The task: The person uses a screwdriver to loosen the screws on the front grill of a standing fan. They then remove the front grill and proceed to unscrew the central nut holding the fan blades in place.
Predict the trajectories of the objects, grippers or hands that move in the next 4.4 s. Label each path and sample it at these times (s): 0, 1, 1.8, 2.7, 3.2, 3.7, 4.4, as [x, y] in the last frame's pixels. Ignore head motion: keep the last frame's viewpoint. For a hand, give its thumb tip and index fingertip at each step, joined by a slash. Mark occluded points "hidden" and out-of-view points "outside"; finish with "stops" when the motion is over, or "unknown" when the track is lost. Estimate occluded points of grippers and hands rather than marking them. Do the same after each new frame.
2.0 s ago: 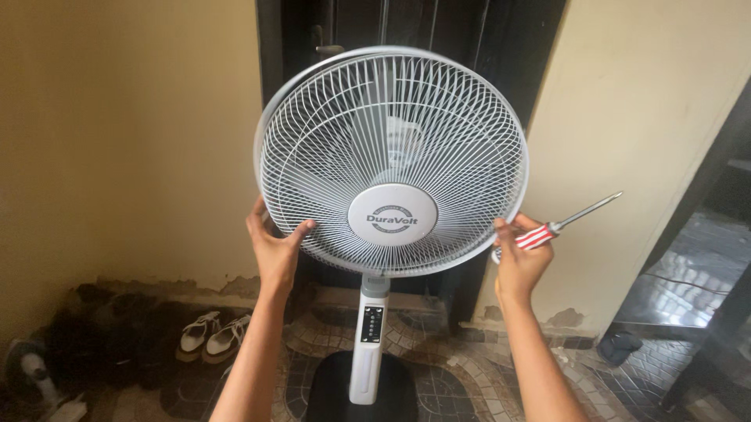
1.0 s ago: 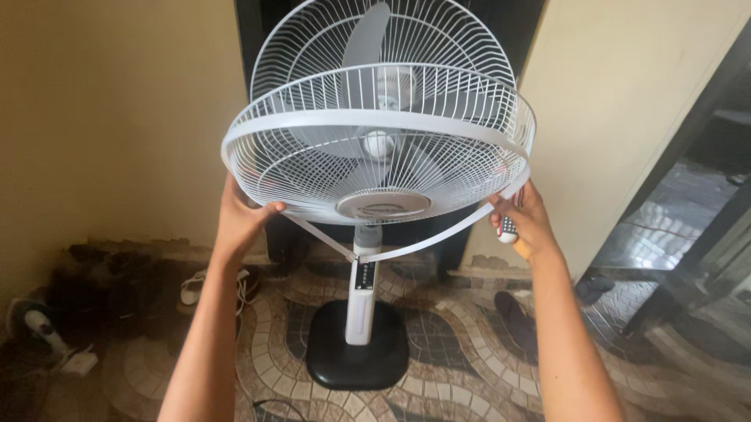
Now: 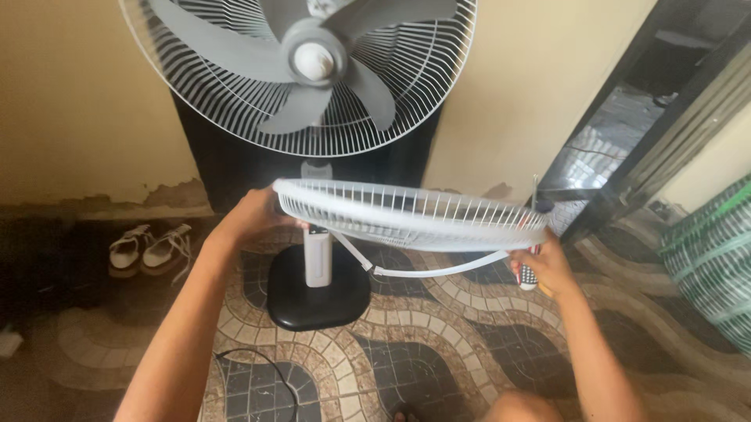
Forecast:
white wire front fan grill with rim: [411, 218] [426, 332] [424, 352] [432, 372] stops
screwdriver with stars-and-stripes handle: [530, 249] [517, 322] [509, 352] [487, 331] [437, 301] [435, 241] [353, 331]
left hand: [305, 226]/[294, 188] [357, 305]/[357, 284] [371, 330]/[363, 306] [347, 320]/[349, 302] [299, 277]/[307, 266] [250, 269]/[255, 254] [316, 283]/[320, 274]
right hand: [511, 253]/[518, 228] [509, 317]/[513, 304] [496, 339]/[497, 338] [482, 329]/[488, 330] [428, 306]/[431, 302] [422, 225]/[423, 228] [348, 337]/[355, 310]

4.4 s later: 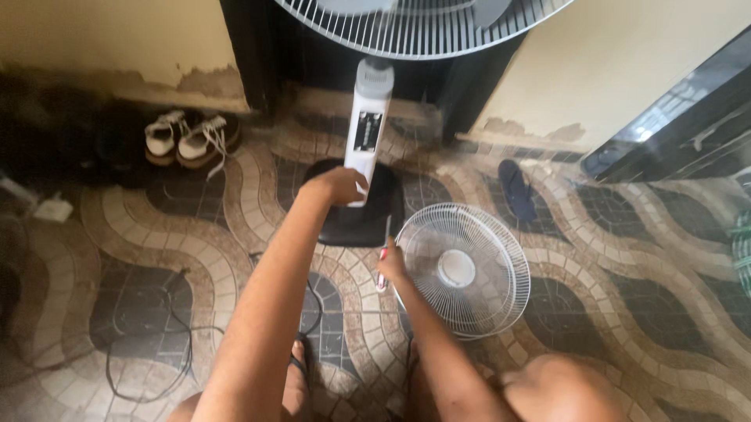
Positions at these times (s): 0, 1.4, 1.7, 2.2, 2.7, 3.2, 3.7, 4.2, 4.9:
grey five-blade fan propeller: [405, 6] [405, 6] [405, 6] [405, 6] [405, 6] [405, 6] outside outside outside
left hand: [361, 200]/[366, 191] [274, 36]/[278, 29] [285, 33]/[295, 22] [300, 43]/[302, 32] [278, 28]/[246, 5] outside outside outside [385, 9]/outside
right hand: [378, 260]/[388, 236] [391, 91]/[411, 69] [336, 103]/[383, 67] [339, 99]/[382, 70] [360, 120]/[375, 109] outside outside outside outside

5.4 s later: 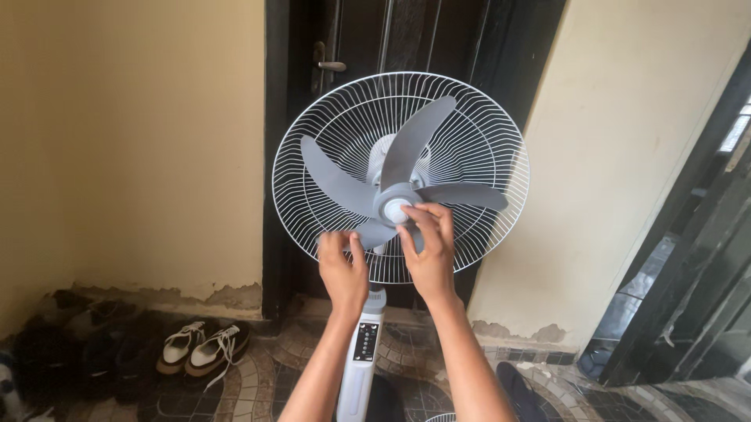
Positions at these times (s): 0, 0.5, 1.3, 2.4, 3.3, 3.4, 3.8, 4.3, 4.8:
left hand: [355, 238]/[354, 236] [376, 247]/[372, 226] [358, 235]/[355, 226] [355, 225]/[351, 208] [368, 219]/[338, 194] [368, 221]/[339, 193] [373, 223]/[344, 191] [370, 220]/[345, 185] [355, 247]/[351, 241]
right hand: [400, 229]/[406, 208] [399, 223]/[409, 206] [396, 224]/[401, 206] [397, 218]/[402, 215] [406, 226]/[399, 218] [408, 226]/[400, 215] [395, 218]/[402, 211] [412, 227]/[395, 215] [421, 235]/[405, 218]

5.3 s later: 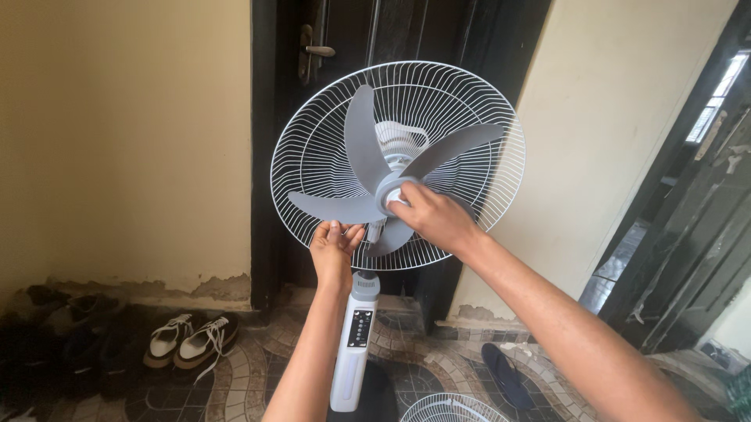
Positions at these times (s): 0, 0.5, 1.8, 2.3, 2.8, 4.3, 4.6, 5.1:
left hand: [333, 222]/[341, 223] [333, 220]/[339, 219] [325, 209]/[320, 197] [325, 208]/[318, 195] [337, 211]/[332, 197] [375, 225]/[373, 206] stops
right hand: [408, 211]/[393, 203] [400, 214]/[395, 202] [388, 213]/[412, 200] [392, 208]/[410, 199] [397, 213]/[403, 198] [397, 218]/[396, 199] [387, 210]/[405, 193] [390, 209]/[403, 195]

